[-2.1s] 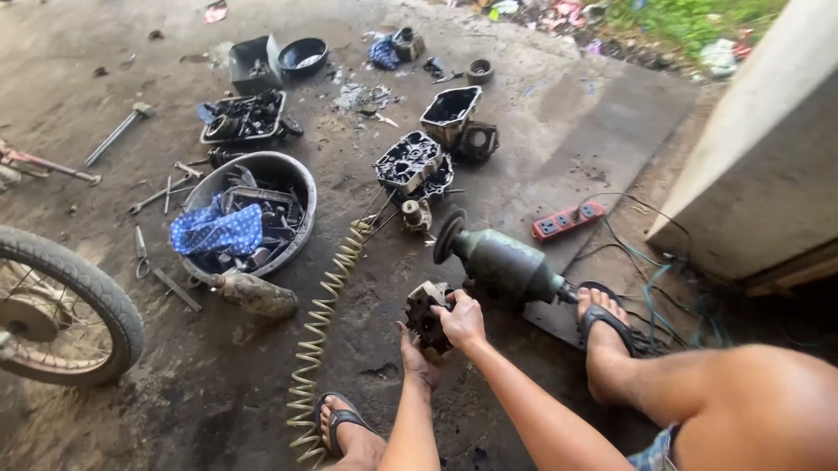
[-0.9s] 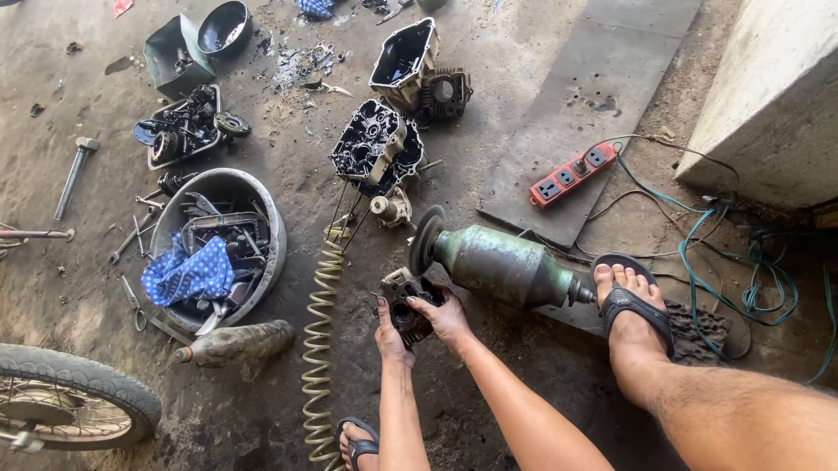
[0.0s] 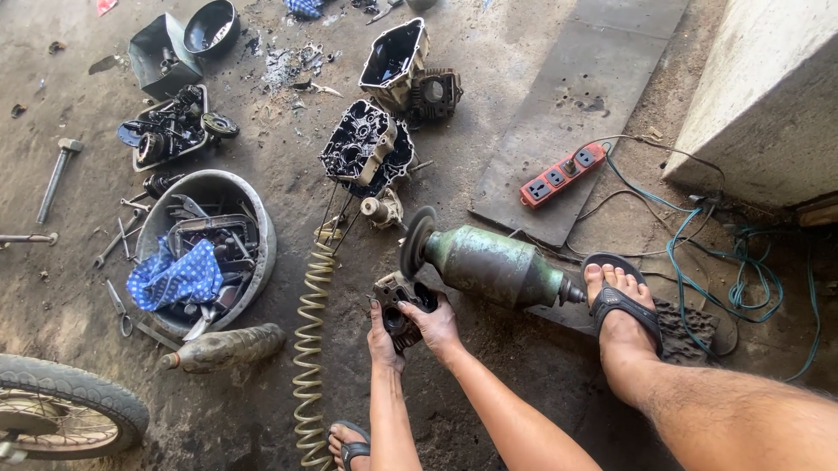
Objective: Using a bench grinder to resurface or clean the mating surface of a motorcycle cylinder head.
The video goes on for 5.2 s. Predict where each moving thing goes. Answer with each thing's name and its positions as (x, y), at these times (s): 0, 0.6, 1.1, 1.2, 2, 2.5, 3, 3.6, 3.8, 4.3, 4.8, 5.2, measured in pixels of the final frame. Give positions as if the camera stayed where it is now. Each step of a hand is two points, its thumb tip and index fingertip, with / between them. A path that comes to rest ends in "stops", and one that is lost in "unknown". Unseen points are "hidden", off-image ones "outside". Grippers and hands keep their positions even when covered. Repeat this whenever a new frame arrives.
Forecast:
finned metal cylinder head: (402, 310) (399, 311) (402, 318) (403, 319) (402, 312) (399, 309) (393, 301) (411, 312) (415, 312) (412, 314) (412, 317) (421, 314)
left hand: (373, 302)/(395, 309) (372, 301)/(392, 312) (374, 304)/(393, 318) (383, 305)/(395, 321) (390, 300)/(385, 309) (382, 303)/(384, 310) (380, 297)/(377, 304) (398, 301)/(391, 309) (406, 297)/(394, 312) (403, 295)/(395, 316) (403, 297)/(392, 315) (398, 305)/(395, 315)
right hand: (395, 306)/(418, 295) (393, 306)/(416, 305) (404, 308)/(422, 311) (409, 308)/(417, 320) (415, 289)/(401, 307) (409, 288)/(400, 306) (406, 284)/(398, 300) (422, 302)/(411, 316) (426, 304)/(412, 317) (424, 305)/(406, 318) (425, 310)/(406, 323) (424, 313)/(419, 324)

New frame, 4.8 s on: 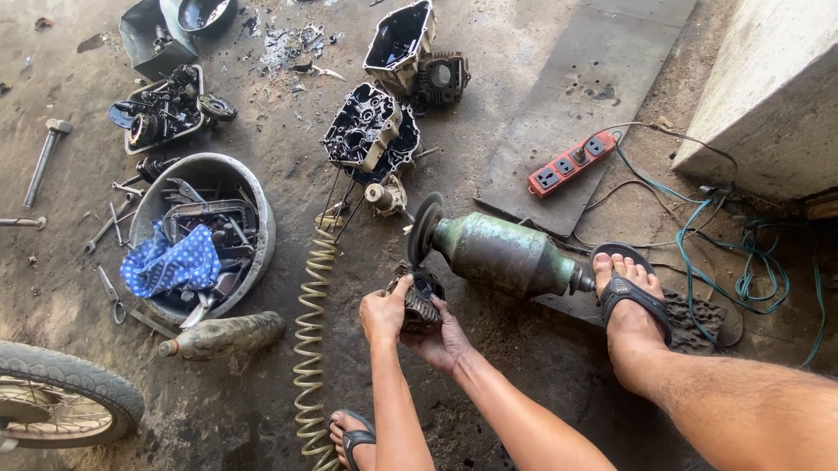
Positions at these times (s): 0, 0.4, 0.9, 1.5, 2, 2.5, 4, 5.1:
finned metal cylinder head: (419, 300) (428, 297) (423, 301) (405, 288) (413, 294) (417, 297) (421, 316) (417, 293)
left hand: (411, 280)/(399, 297) (405, 287)/(400, 297) (406, 297)/(404, 304) (393, 275)/(379, 285) (403, 280)/(386, 289) (403, 274)/(392, 283) (406, 309)/(406, 301) (397, 275)/(395, 282)
right hand: (432, 292)/(412, 305) (431, 296)/(425, 307) (446, 291)/(440, 299) (425, 283)/(423, 299) (434, 291)/(426, 307) (427, 295)/(420, 310) (464, 309)/(446, 314) (428, 281)/(429, 294)

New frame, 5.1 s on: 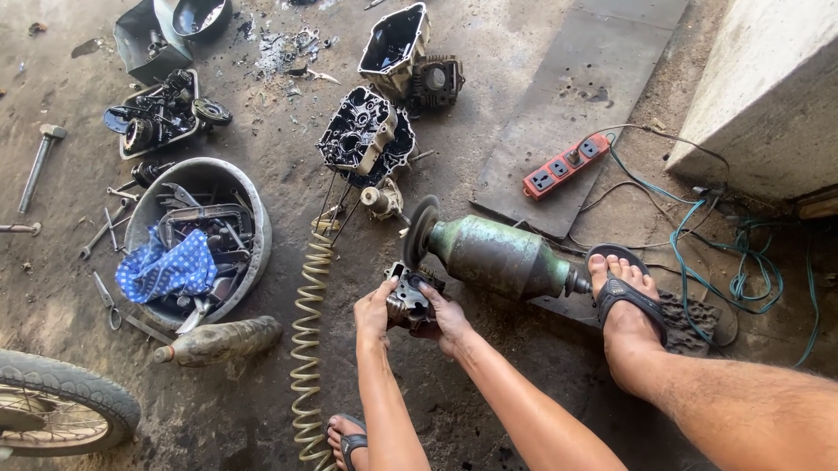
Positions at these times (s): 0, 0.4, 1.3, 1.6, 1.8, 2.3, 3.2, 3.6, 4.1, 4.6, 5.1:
finned metal cylinder head: (412, 298) (412, 297) (407, 296) (399, 289) (402, 291) (404, 288) (418, 293) (415, 297) (414, 302) (405, 310) (396, 290)
left hand: (392, 280)/(390, 288) (389, 277)/(391, 291) (397, 279)/(382, 284) (389, 272)/(371, 278) (390, 272)/(380, 278) (401, 271)/(378, 270) (400, 274)/(394, 276) (399, 284)/(394, 281) (400, 286)/(394, 284) (373, 287)/(384, 298) (390, 281)/(366, 283)
right hand: (423, 286)/(424, 299) (422, 288)/(426, 300) (416, 294)/(413, 301) (408, 287)/(405, 294) (416, 279)/(409, 288) (420, 269)/(402, 282) (431, 276)/(421, 287) (428, 283)/(421, 296) (431, 289)/(421, 304) (420, 305)/(424, 306) (418, 300)/(422, 300)

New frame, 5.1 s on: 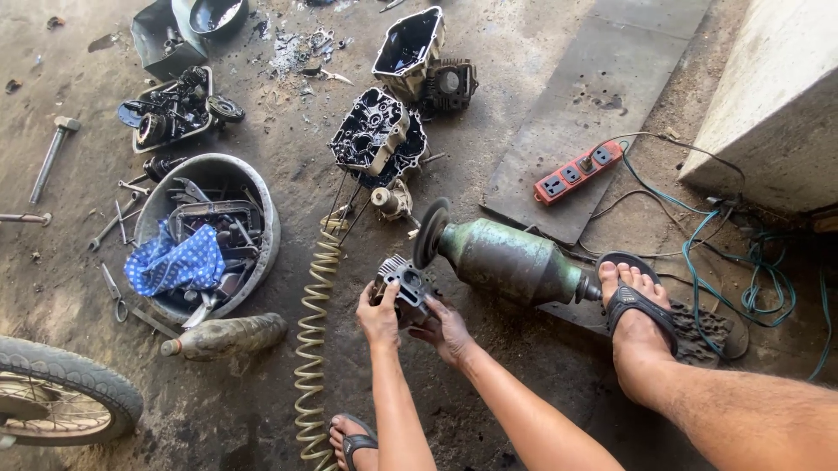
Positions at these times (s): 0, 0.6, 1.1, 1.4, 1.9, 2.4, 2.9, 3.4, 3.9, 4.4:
finned metal cylinder head: (405, 289) (411, 278) (420, 279) (428, 292) (406, 292) (413, 293) (411, 300) (408, 270) (412, 270) (422, 293)
left hand: (399, 280)/(375, 281) (405, 261)/(384, 272) (400, 260)/(390, 274) (401, 277)/(401, 289) (386, 288)/(375, 302) (384, 308)/(386, 313) (378, 299)/(391, 288) (391, 259)/(378, 261) (395, 260)/(381, 261) (396, 286)/(387, 283)
right hand: (427, 300)/(430, 300) (408, 286)/(411, 283) (414, 291)/(419, 287) (420, 314)/(430, 299) (407, 315)/(419, 290) (425, 293)/(434, 294) (430, 290)/(432, 289) (438, 275)/(431, 267) (439, 275)/(429, 268) (451, 304)/(446, 303)

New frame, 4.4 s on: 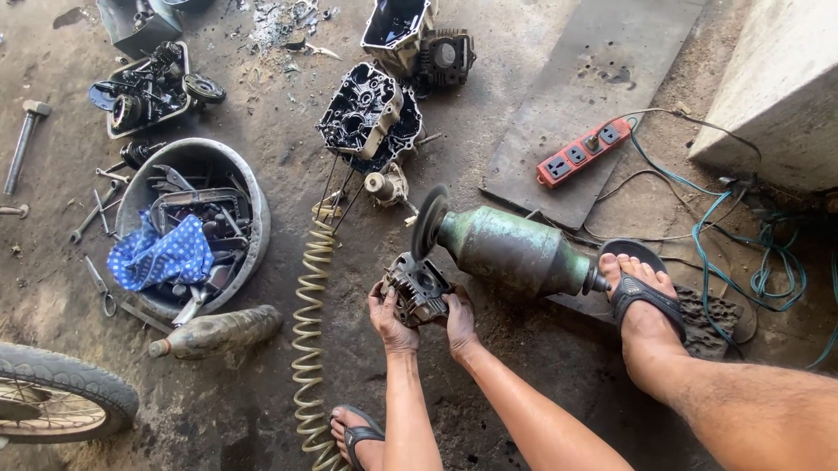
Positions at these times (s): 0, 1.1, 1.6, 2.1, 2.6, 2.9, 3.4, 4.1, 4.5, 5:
left hand: (390, 287)/(381, 283) (390, 276)/(384, 285) (400, 289)/(393, 280) (394, 274)/(394, 278) (386, 281)/(377, 276) (389, 272)/(381, 272) (386, 273)/(379, 277) (429, 306)/(403, 293) (439, 295)/(403, 293) (437, 295)/(404, 289)
right hand: (448, 299)/(443, 297) (416, 287)/(438, 280) (422, 285)/(433, 286) (419, 277)/(433, 280) (415, 291)/(433, 288) (411, 282)/(431, 286) (406, 280)/(423, 287) (432, 285)/(433, 271) (431, 267)/(429, 267) (436, 284)/(436, 275)

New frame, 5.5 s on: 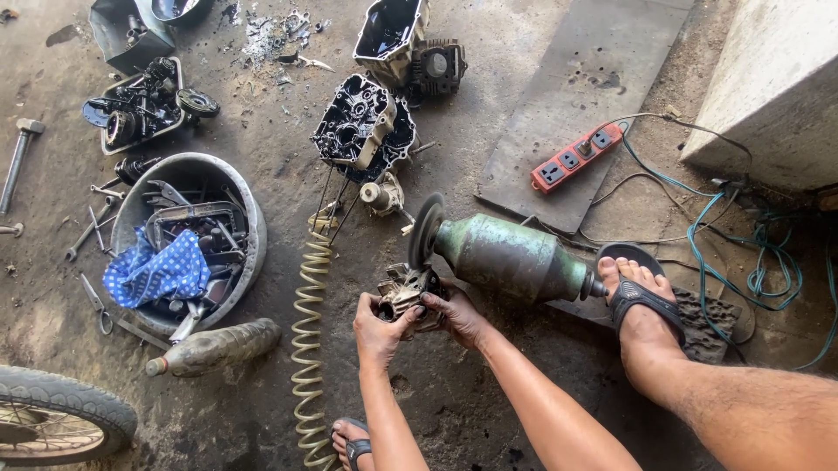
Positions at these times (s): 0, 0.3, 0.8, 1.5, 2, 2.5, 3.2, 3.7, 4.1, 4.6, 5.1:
finned metal cylinder head: (409, 297) (401, 298) (412, 283) (402, 286) (408, 293) (401, 285) (407, 319) (399, 322) (401, 304) (396, 297) (392, 275)
left hand: (420, 310)/(387, 306) (413, 310)/(379, 306) (425, 289)/(391, 284) (408, 293)/(379, 289) (423, 310)/(385, 296) (415, 290)/(380, 284) (355, 297)/(376, 307) (370, 310)/(377, 296) (364, 290)/(367, 290) (396, 303)/(370, 288) (416, 285)/(359, 268)
right hand: (421, 293)/(422, 282) (413, 293)/(414, 285) (420, 283)/(425, 274) (409, 288)/(417, 276) (421, 290)/(423, 277) (414, 275)/(417, 274) (411, 316)/(402, 291) (419, 302)/(416, 296) (409, 308)/(414, 279) (428, 281)/(426, 281) (419, 277)/(416, 273)

